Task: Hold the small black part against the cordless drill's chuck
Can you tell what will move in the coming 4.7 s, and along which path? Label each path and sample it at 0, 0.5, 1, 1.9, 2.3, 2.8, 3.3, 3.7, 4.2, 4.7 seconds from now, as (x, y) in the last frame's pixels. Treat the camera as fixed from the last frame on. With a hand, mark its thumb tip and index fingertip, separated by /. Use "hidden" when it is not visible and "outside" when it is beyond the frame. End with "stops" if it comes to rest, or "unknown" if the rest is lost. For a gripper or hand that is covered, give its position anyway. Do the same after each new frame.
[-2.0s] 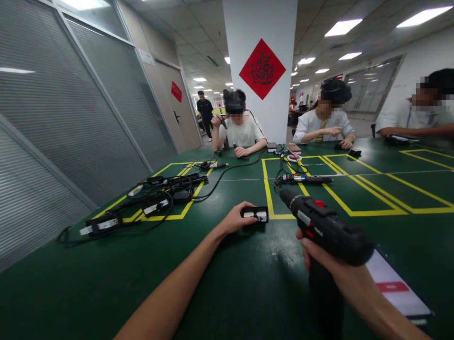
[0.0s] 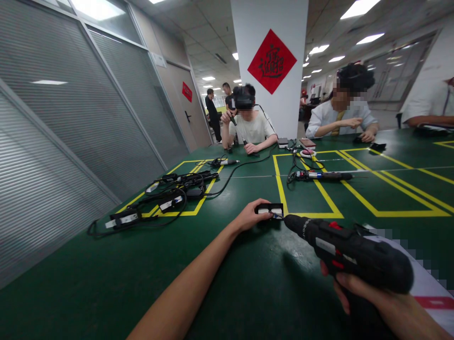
black and red cordless drill: (349, 257) (348, 256) (322, 255) (335, 251) (333, 254) (333, 254) (336, 252) stops
right hand: (344, 264)/(330, 274) (341, 265)/(335, 283) (308, 271)/(307, 279) (319, 263)/(319, 284) (318, 267)/(332, 307) (319, 266)/(332, 304) (320, 266)/(315, 271) (317, 267)/(314, 270) (317, 268)/(312, 262) (320, 263)/(318, 289)

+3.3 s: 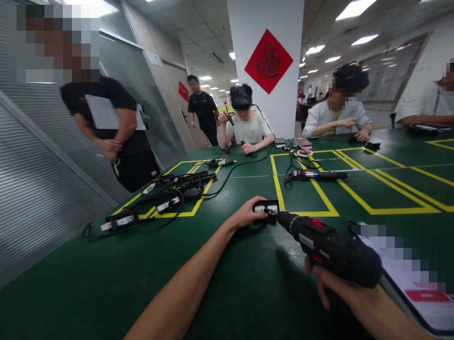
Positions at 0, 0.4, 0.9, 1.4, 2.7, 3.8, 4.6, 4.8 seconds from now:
right hand: (316, 264)/(311, 269) (313, 265)/(310, 268) (313, 266)/(308, 259) (316, 261)/(314, 286) (316, 272)/(305, 270) (315, 265)/(308, 242) (314, 267)/(309, 271) (312, 269)/(308, 272)

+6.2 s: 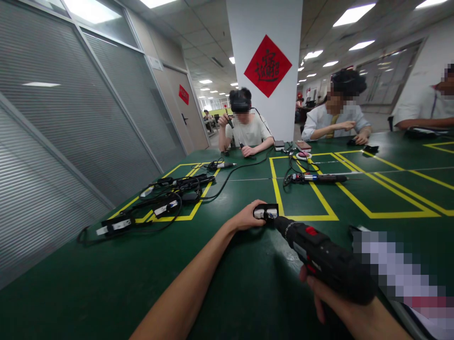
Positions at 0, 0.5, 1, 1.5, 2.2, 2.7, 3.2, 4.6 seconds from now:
right hand: (307, 271)/(302, 272) (303, 276)/(302, 271) (305, 281)/(303, 284) (302, 273)/(299, 261) (304, 282)/(298, 266) (315, 285)/(309, 275) (312, 280)/(304, 261) (302, 279)/(304, 275)

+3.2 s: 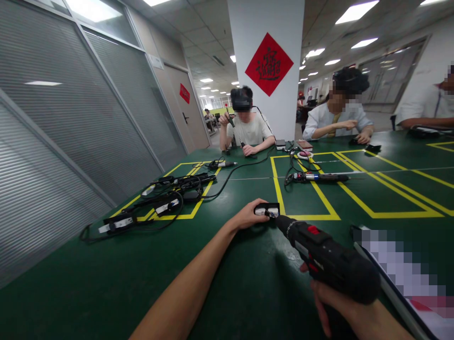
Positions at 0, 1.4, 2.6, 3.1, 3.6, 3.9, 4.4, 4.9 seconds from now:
right hand: (314, 279)/(306, 261) (304, 279)/(306, 274) (304, 278)/(303, 271) (307, 278)/(306, 278) (304, 276)/(299, 264) (308, 277)/(301, 257) (304, 275)/(300, 269) (301, 279)/(297, 266)

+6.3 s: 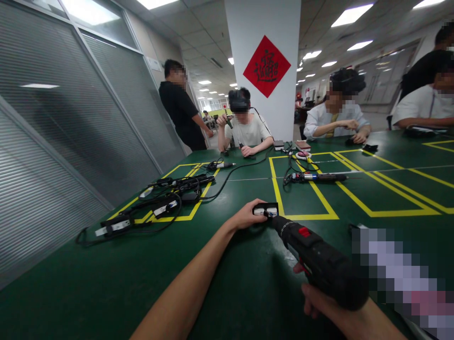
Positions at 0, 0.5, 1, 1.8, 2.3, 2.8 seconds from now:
right hand: (300, 283)/(294, 276) (298, 286)/(297, 264) (295, 277)/(299, 282) (302, 278)/(296, 273) (300, 283)/(300, 308) (300, 284)/(295, 289)

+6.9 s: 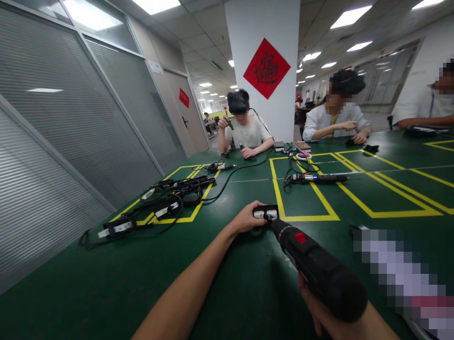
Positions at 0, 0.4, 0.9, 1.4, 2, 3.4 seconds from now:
right hand: (300, 292)/(296, 281) (301, 287)/(299, 275) (297, 285)/(297, 281) (300, 280)/(299, 280) (296, 281)/(299, 277) (300, 281)/(296, 282)

